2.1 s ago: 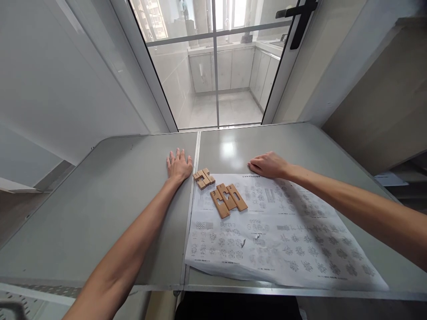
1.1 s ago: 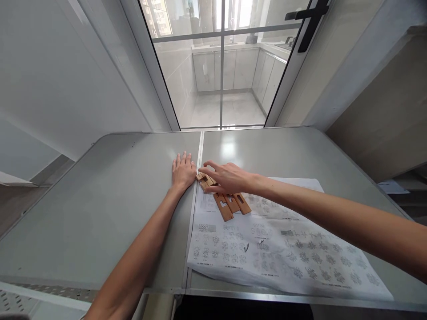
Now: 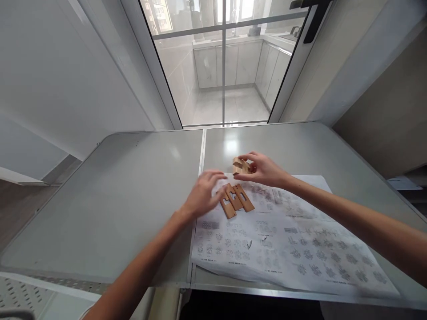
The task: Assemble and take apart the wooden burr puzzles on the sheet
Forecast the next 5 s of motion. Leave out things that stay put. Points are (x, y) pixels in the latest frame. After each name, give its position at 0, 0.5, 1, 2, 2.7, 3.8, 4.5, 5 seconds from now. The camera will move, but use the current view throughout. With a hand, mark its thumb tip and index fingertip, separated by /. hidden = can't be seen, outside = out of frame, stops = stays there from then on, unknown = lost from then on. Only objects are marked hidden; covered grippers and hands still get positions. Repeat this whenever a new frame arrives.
light notched wooden bar with a line mark: (238, 166) (256, 171) (253, 172) (228, 173) (235, 175) (230, 173) (230, 179) (235, 178)
light wooden bar with a square notch: (249, 167) (266, 172) (263, 172) (249, 173) (258, 165) (253, 168) (242, 182) (257, 167)
light notched wooden bar marked 2: (244, 166) (261, 171) (259, 170) (236, 162) (247, 159) (250, 155) stops
brown slotted wooden plate with side opening: (234, 197) (236, 194) (230, 185) (217, 162) stops
brown wooden plate with oval slot: (244, 197) (243, 199) (225, 179) (223, 157) stops
left hand: (224, 186)/(227, 180) (248, 204)/(249, 198) (228, 182)/(230, 179) (240, 173)/(239, 177) (243, 174)/(244, 182) (236, 173)/(235, 178) stops
right hand: (233, 176)/(235, 162) (252, 178)/(257, 165) (250, 179)/(254, 164) (243, 181)/(249, 161) (255, 165)/(248, 167) (254, 168)/(249, 170) (244, 185)/(238, 188) (254, 170)/(252, 170)

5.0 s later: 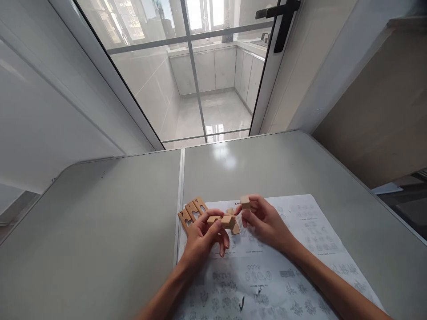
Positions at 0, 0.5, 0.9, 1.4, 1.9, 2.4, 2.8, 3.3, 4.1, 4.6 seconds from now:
light notched wooden bar with a line mark: (222, 221) (226, 219) (229, 224) (231, 228) (234, 235) (237, 235) stops
light wooden bar with a square notch: (246, 204) (245, 199) (245, 199) (242, 205) (237, 221) (232, 228) (234, 230) (233, 233) (234, 229) (234, 228)
left hand: (221, 220)/(224, 219) (216, 213)/(226, 219) (218, 216)/(223, 224) (219, 215)/(228, 225) (223, 217)/(227, 228) (224, 215)/(229, 225) (228, 218)/(230, 228) (229, 219)/(231, 230) (233, 225)/(234, 224) (232, 226)/(234, 223)
right hand: (243, 210)/(240, 207) (249, 197)/(239, 206) (248, 206)/(241, 209) (250, 202)/(234, 200) (245, 218)/(240, 217) (239, 226)/(233, 218) (241, 226)/(233, 217) (242, 228)/(235, 221) stops

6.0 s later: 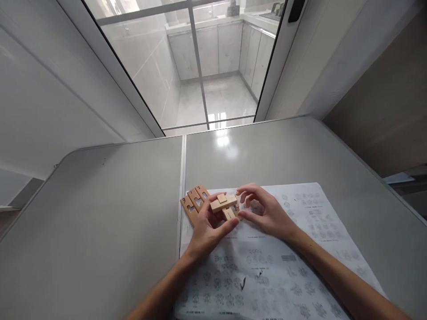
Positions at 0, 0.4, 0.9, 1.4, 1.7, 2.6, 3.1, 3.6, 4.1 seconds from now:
light notched wooden bar with a line mark: (227, 210) (222, 206) (224, 208) (226, 210) (226, 210) (229, 210) (233, 214) (235, 216) (236, 217)
light notched wooden bar marked 2: (237, 206) (237, 206) (242, 208) (245, 205) (250, 203) (241, 201) (243, 205) (243, 209) (243, 210)
left hand: (238, 218)/(227, 197) (230, 211)/(219, 190) (234, 216)/(220, 188) (238, 217)/(222, 189) (238, 217)/(222, 189) (241, 218)/(225, 192) (243, 222)/(231, 196) (244, 226)/(234, 198) (247, 229)/(235, 199)
right hand: (238, 211)/(237, 195) (237, 224)/(229, 195) (243, 223)/(232, 198) (244, 218)/(232, 191) (243, 213)/(237, 197) (241, 205)/(239, 197) (243, 207)/(236, 201) (243, 212)/(236, 206) (244, 212)/(237, 207)

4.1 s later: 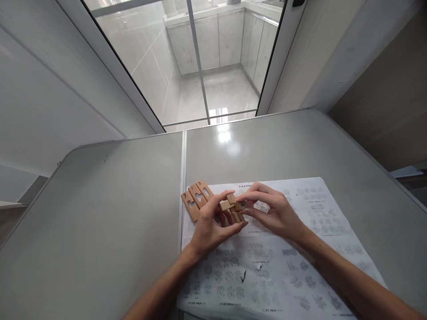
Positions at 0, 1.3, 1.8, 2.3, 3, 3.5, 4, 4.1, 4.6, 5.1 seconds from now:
left hand: (247, 224)/(235, 195) (238, 216)/(234, 196) (238, 216)/(232, 195) (241, 217)/(233, 197) (240, 217)/(233, 196) (240, 218)/(235, 197) (241, 220)/(236, 201) (242, 222)/(237, 202) (249, 228)/(237, 202) (242, 221)/(233, 200)
right hand: (244, 207)/(236, 202) (232, 214)/(246, 221) (238, 207)/(241, 221) (234, 214)/(249, 221) (240, 206)/(251, 219) (240, 208)/(250, 221) (241, 208)/(252, 223) (241, 208)/(253, 224) (240, 206)/(257, 221) (238, 207)/(234, 208)

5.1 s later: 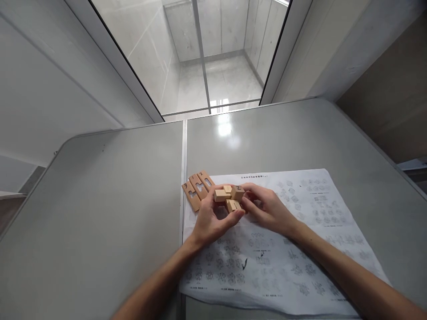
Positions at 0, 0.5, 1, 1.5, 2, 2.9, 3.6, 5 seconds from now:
light notched wooden bar with a line mark: (232, 204) (232, 204) (232, 204) (240, 205) (237, 204) (240, 214) (268, 161) hidden
light wooden bar with a square notch: (222, 195) (223, 195) (222, 196) (230, 201) (227, 196) (230, 212) (263, 161) hidden
light notched wooden bar marked 2: (238, 192) (238, 192) (237, 192) (244, 195) (240, 194) (244, 209) (275, 160) hidden
left hand: (244, 211)/(234, 190) (246, 213)/(236, 193) (247, 212)/(234, 191) (250, 214)/(237, 189) (250, 216)/(236, 187) (254, 230)/(241, 192) (230, 198)/(226, 182) (221, 194)/(205, 172)
right hand: (240, 197)/(235, 198) (241, 198)/(235, 195) (240, 196)/(233, 195) (244, 198)/(255, 209) (249, 189)/(247, 194) (244, 198)/(251, 215) (266, 166)/(256, 174) unknown

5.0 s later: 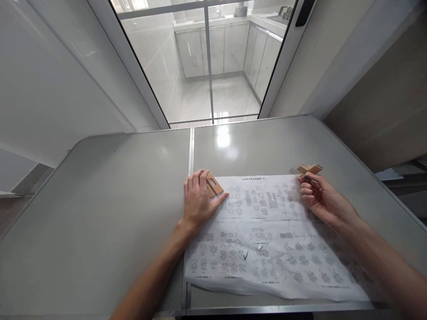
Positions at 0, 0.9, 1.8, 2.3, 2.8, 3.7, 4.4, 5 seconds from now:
light wooden bar with a square notch: hidden (288, 178) (304, 185) stops
light notched wooden bar marked 2: hidden (294, 173) (291, 183) stops
brown slotted wooden plate marked 2: hidden hidden (203, 199) (202, 196) (199, 177) (210, 191) (213, 196) (216, 198)
brown slotted wooden plate with side opening: (209, 190) (213, 203) (211, 190) stops
brown wooden plate with oval slot: (215, 185) (224, 199) (223, 198) (224, 198) (225, 193) (226, 191) (219, 198) (218, 202)
left hand: (225, 193)/(212, 172) (229, 215)/(225, 185) (212, 218)/(208, 179) (212, 216)/(208, 186) (195, 186)/(203, 174) (210, 191)/(210, 195) (213, 194)/(209, 199) (213, 189)/(209, 197)

